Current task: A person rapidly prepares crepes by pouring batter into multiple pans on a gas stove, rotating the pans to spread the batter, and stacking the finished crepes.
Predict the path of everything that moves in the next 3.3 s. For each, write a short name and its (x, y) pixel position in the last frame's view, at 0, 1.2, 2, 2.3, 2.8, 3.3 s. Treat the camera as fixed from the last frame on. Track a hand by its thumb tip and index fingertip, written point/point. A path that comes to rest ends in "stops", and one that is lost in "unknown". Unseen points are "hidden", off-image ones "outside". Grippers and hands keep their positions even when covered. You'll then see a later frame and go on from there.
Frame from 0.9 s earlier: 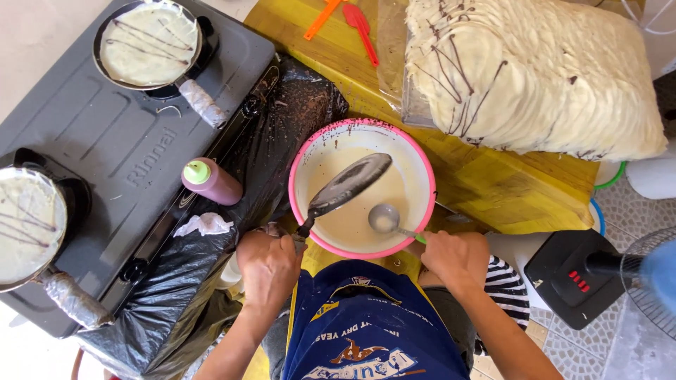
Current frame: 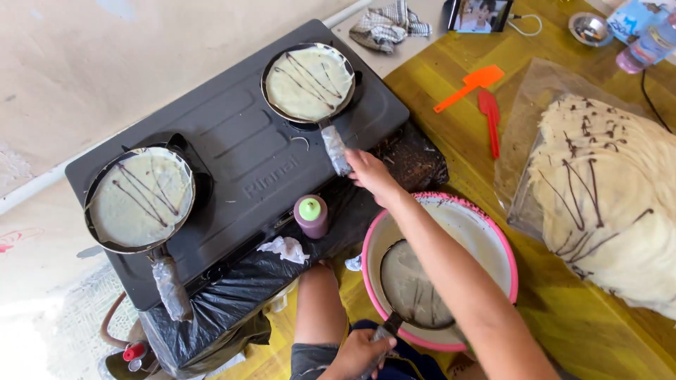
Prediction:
black crepe pan with wrapped handle: (416, 285) (307, 87) stops
black crepe pan with wrapped handle: (308, 83) (653, 192) (645, 134) (378, 193) (231, 264) (403, 301)
chocolate squeeze bottle with green cap: (311, 216) (311, 216) (311, 216) (314, 213) (320, 207) (449, 277)
left hand: (396, 336)/(384, 347) (340, 176)/(364, 204) (439, 303)/(433, 285) (428, 328)/(417, 295) (265, 356)/(261, 371) (380, 356)/(363, 369)
right hand: (349, 151)/(348, 154) (606, 303)/(633, 281) (620, 248)/(638, 228) (423, 286)/(390, 298) (307, 219)/(332, 189) (458, 307)/(463, 277)

